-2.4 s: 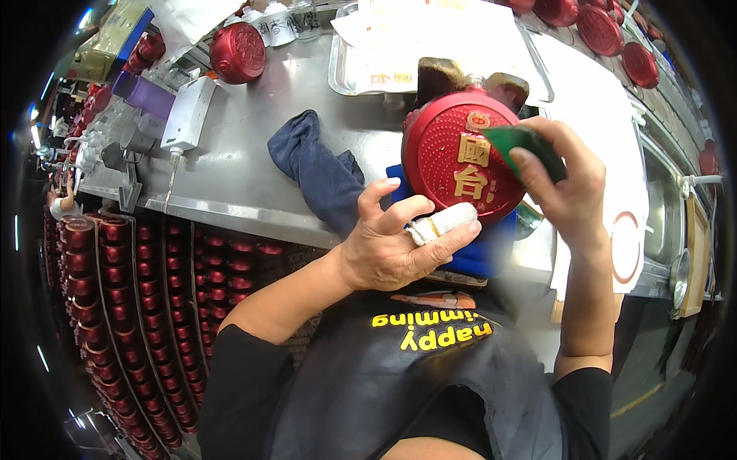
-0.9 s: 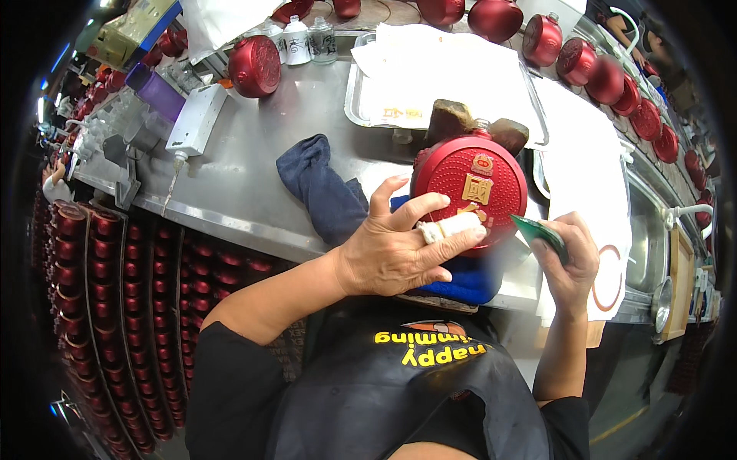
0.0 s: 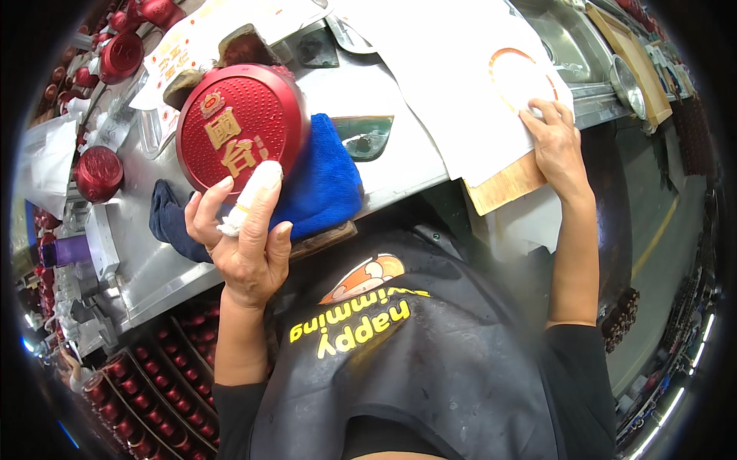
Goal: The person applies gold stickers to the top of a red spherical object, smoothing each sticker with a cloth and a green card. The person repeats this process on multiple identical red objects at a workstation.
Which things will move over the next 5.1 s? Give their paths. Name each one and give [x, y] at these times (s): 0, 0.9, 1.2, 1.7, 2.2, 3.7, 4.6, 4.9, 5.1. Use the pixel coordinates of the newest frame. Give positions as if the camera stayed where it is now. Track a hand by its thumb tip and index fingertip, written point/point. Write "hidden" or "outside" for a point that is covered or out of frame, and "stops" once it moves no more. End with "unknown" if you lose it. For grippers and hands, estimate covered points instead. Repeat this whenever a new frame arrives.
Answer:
gold ring sticker: [522, 80] [499, 74] [472, 71] [438, 83] [422, 31] [165, 107] stops
left hand: [290, 219]/[275, 181] [323, 219]/[325, 189] [364, 204]/[383, 177] [364, 222]/[354, 181] [268, 213]/[257, 188] [198, 113]/[193, 124] [205, 105]/[199, 119] [206, 105]/[199, 121] unknown
right hand: [544, 133]/[526, 115] [505, 109]/[489, 95] [465, 97]/[441, 81] [425, 71]/[402, 75] outside [250, 68]/[279, 60] [257, 63]/[275, 57] [263, 69]/[233, 70] [268, 73]/[224, 76]

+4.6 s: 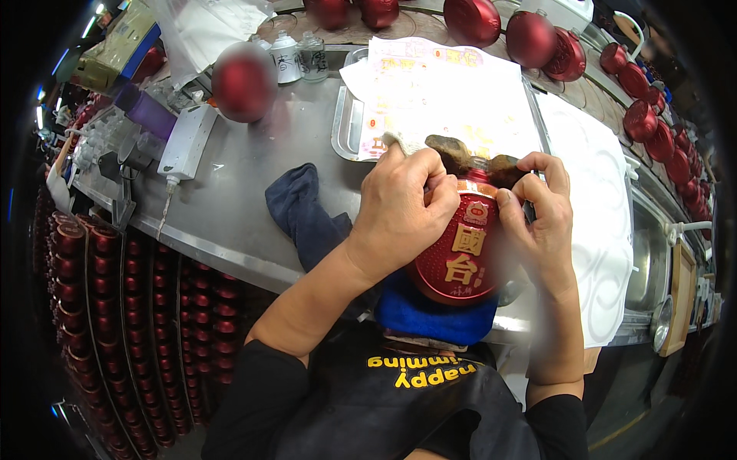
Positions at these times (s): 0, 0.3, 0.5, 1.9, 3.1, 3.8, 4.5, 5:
gold ring sticker: [476, 189] [476, 188] [470, 187] [471, 188] [436, 201] [432, 206] [429, 215] [430, 215]
right hand: [506, 193]/[521, 205] [507, 204]/[495, 186] [507, 209]/[486, 184] [509, 216]/[493, 187] [482, 219]/[474, 182] [484, 214]/[476, 179] stops

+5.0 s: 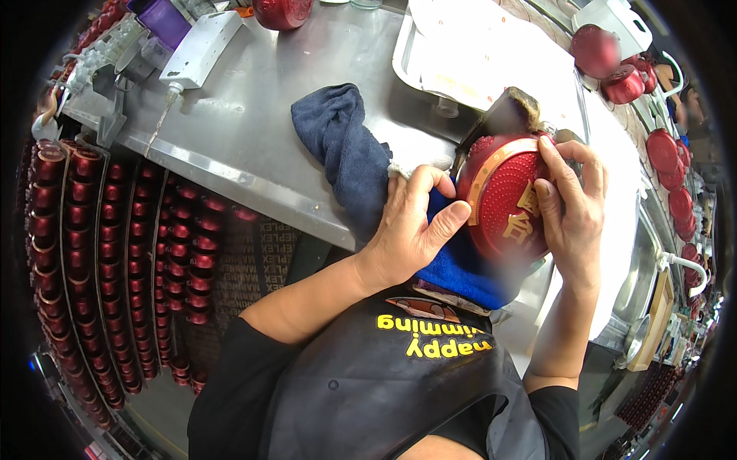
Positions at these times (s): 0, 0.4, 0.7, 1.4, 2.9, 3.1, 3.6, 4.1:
gold ring sticker: [488, 167] [489, 167] [491, 165] [497, 160] [524, 148] [544, 155] [561, 182] [557, 201]
left hand: [473, 217]/[447, 191] [474, 219]/[446, 188] [478, 180]/[453, 156] [485, 161]/[471, 147] [483, 268]/[495, 179] [512, 231]/[523, 146] [550, 214]/[554, 158] [552, 221]/[556, 160]
right hand: [540, 179]/[543, 143] [539, 178]/[542, 142] [538, 180]/[542, 144] [538, 183]/[543, 146] [549, 191]/[559, 148] [555, 201]/[565, 165] [553, 224]/[566, 201] [547, 243]/[552, 238]

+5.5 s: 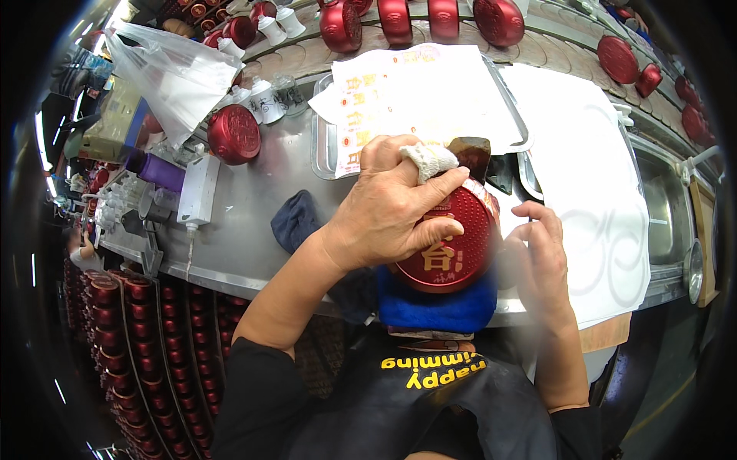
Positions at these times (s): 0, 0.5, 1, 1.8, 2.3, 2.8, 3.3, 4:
gold ring sticker: [486, 198] [485, 200] [495, 230] [481, 206] [450, 179] [436, 218] [431, 225] [438, 222]
left hand: [464, 236]/[461, 171] [463, 235]/[463, 172] [487, 266]/[492, 205] [486, 292]/[494, 228] [480, 314]/[474, 273] [477, 289]/[475, 257] [439, 296]/[445, 296] [474, 290]/[502, 259]
right hand: [509, 240]/[510, 237] [496, 252]/[499, 214] [500, 260]/[507, 227] [505, 253]/[507, 241] [516, 324]/[513, 297] [510, 269]/[496, 226] [508, 268]/[493, 227] [518, 270]/[518, 228]

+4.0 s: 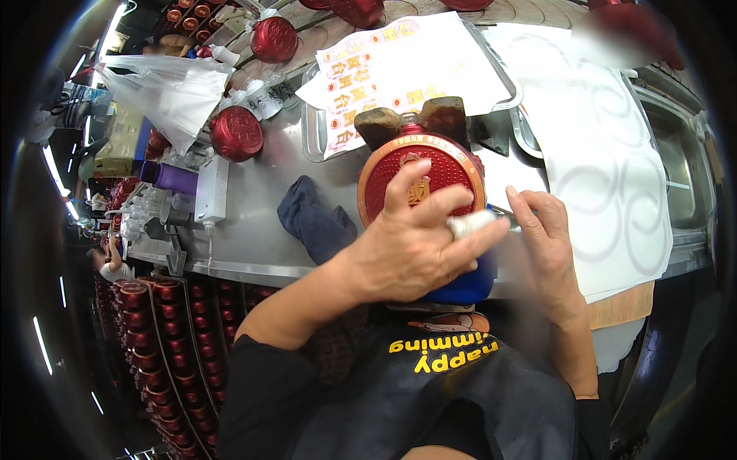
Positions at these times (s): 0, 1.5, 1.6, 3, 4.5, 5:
left hand: [468, 258]/[494, 222] [419, 273]/[417, 268] [416, 272]/[415, 268] [403, 243]/[391, 241] [410, 246]/[384, 217] [403, 244]/[381, 217]
right hand: [518, 235]/[509, 188] [497, 262]/[468, 223] [496, 264]/[468, 225] [497, 276]/[451, 248] [510, 270]/[464, 243] [512, 271]/[466, 242]

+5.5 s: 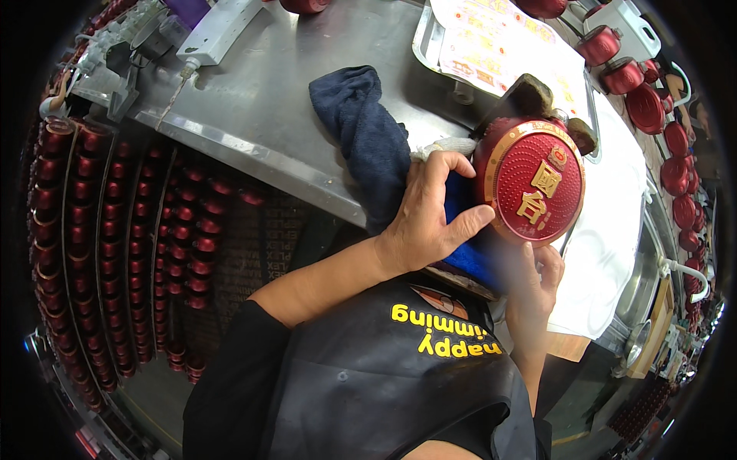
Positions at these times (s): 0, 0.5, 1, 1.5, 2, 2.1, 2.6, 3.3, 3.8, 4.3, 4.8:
green scraper card: hidden hidden hidden hidden hidden hidden hidden [531, 268] [552, 264] [562, 260] [568, 248]
gold ring sticker: [534, 183] [534, 184] [535, 184] [535, 184] [537, 183] [539, 183] [539, 184] [528, 182] [530, 183] [505, 172] [527, 194]
left hand: [489, 216]/[467, 173] [487, 217]/[480, 205] [485, 208]/[476, 195] [494, 211]/[470, 155] [490, 217]/[471, 153] [492, 216]/[472, 152] [489, 205]/[462, 144] [470, 297]/[494, 247] [500, 230]/[504, 153] [475, 295]/[508, 257] [568, 208]/[572, 158]

